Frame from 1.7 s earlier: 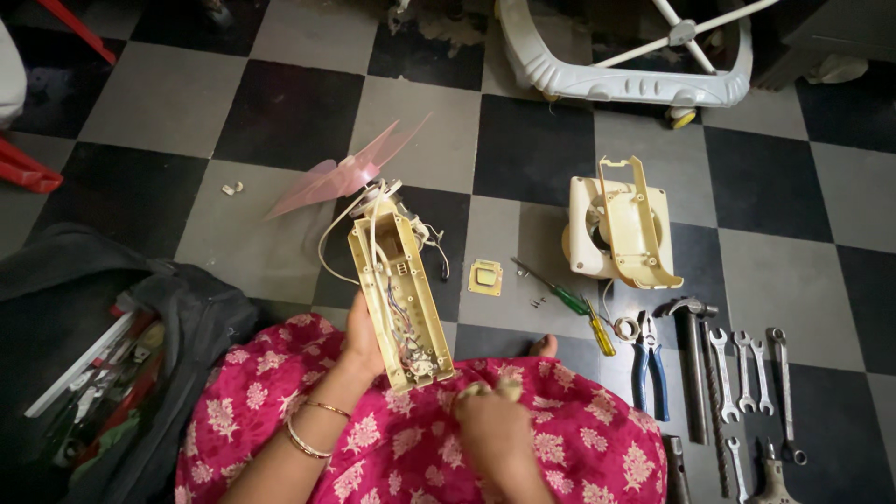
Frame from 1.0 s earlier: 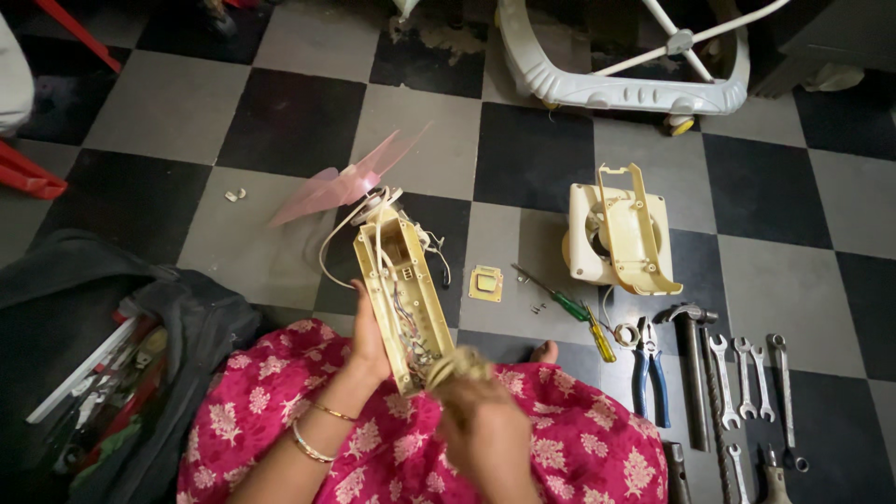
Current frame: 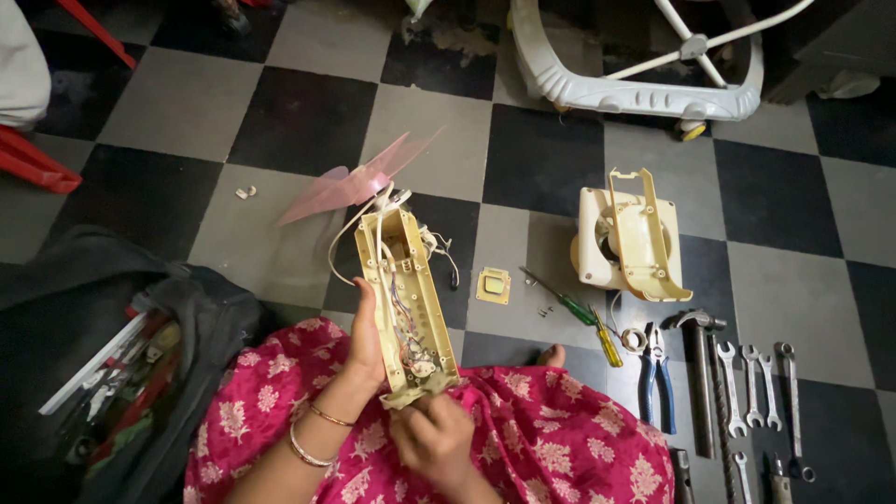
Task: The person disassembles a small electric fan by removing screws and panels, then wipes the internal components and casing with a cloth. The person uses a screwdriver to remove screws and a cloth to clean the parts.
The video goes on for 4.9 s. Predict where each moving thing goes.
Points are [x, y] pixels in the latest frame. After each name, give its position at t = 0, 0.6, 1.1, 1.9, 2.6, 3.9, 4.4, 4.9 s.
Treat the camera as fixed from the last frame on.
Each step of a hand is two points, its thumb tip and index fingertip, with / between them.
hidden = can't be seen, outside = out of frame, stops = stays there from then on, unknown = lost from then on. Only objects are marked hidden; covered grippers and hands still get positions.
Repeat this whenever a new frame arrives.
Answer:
beige cleaning cloth: [419, 392] [460, 373] [446, 297] [446, 437] [463, 283] [410, 357] [404, 373] [404, 375]
left hand: [355, 278]/[411, 272] [352, 281]/[406, 270] [349, 282]/[405, 276] [366, 286]/[398, 285] [370, 291]/[407, 291] [379, 298]/[412, 302] stops
right hand: [390, 421]/[395, 414] [471, 392]/[460, 384] [432, 338]/[431, 302] [443, 397]/[445, 390] [454, 322]/[429, 282] [422, 378]/[420, 322] [405, 386]/[394, 329] [403, 397]/[394, 330]

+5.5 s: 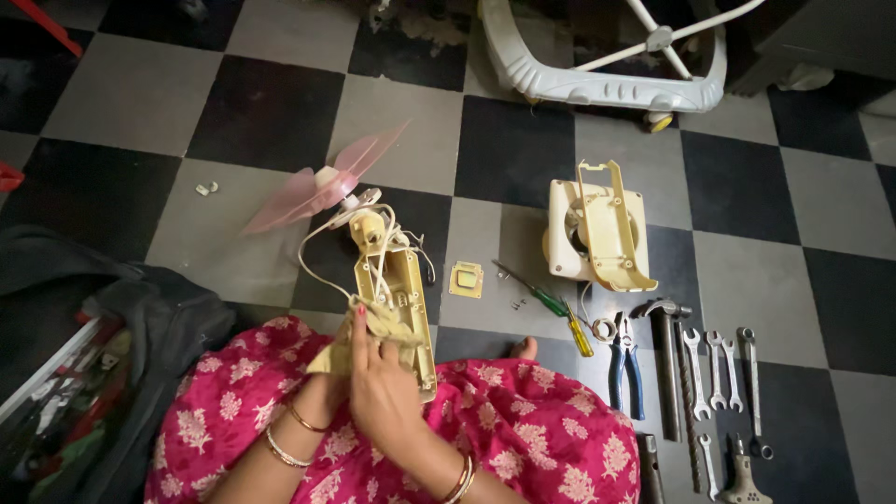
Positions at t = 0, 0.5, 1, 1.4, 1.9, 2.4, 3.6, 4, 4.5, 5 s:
beige cleaning cloth: [367, 333] [396, 382] [442, 379] [420, 365] [424, 320] [415, 343] [435, 436] [494, 373] [484, 335] [481, 351]
left hand: [384, 342]/[392, 328] [330, 289]/[389, 287] [331, 287]/[391, 282] [334, 284]/[394, 282] [330, 282]/[390, 279] [338, 274]/[398, 277] [330, 270]/[394, 275] [331, 270]/[393, 279] [334, 275]/[394, 278] [342, 277]/[402, 284]
right hand: [367, 369]/[370, 309] [388, 430]/[372, 382] [465, 346]/[453, 350] [427, 365]/[432, 334] [417, 351]/[419, 317] [424, 361]/[414, 347] [440, 426]/[450, 420] [457, 389]/[469, 375] [499, 310]/[500, 307] [489, 318]/[483, 312]

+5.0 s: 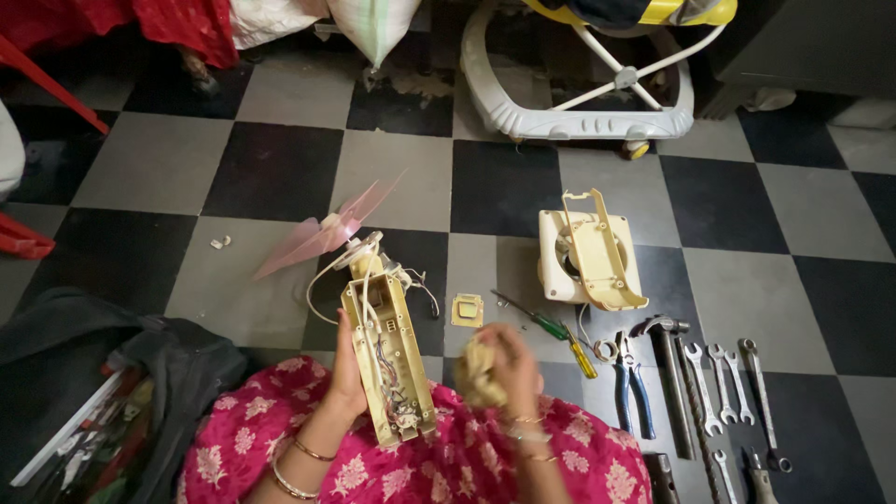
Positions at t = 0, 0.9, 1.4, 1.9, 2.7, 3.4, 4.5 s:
beige cleaning cloth: [479, 374] [380, 355] [380, 402] [380, 363] [418, 350] [417, 406] [466, 344]
right hand: [484, 340]/[477, 335] [398, 380]/[388, 347] [389, 443]/[367, 415] [368, 395]/[362, 365] [420, 361]/[419, 337] [419, 420]/[424, 407] [460, 351]/[460, 331]

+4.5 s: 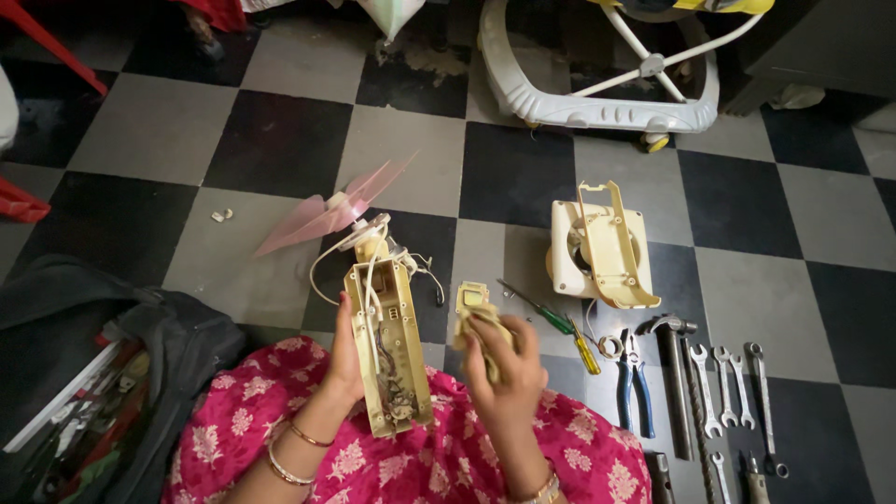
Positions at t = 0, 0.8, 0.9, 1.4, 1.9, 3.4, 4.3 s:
beige cleaning cloth: [479, 333] [405, 269] [407, 295] [429, 438] [468, 371] [466, 382] hidden
yellow plastic cover panel: [613, 248] [613, 248] [613, 248] [613, 248] [613, 248] [612, 239] [421, 337]
right hand: [471, 339]/[472, 319] [400, 282]/[394, 271] [401, 304]/[395, 291] [424, 410]/[410, 419] [458, 354]/[467, 337] [616, 297]/[616, 288] [495, 399]/[480, 372]

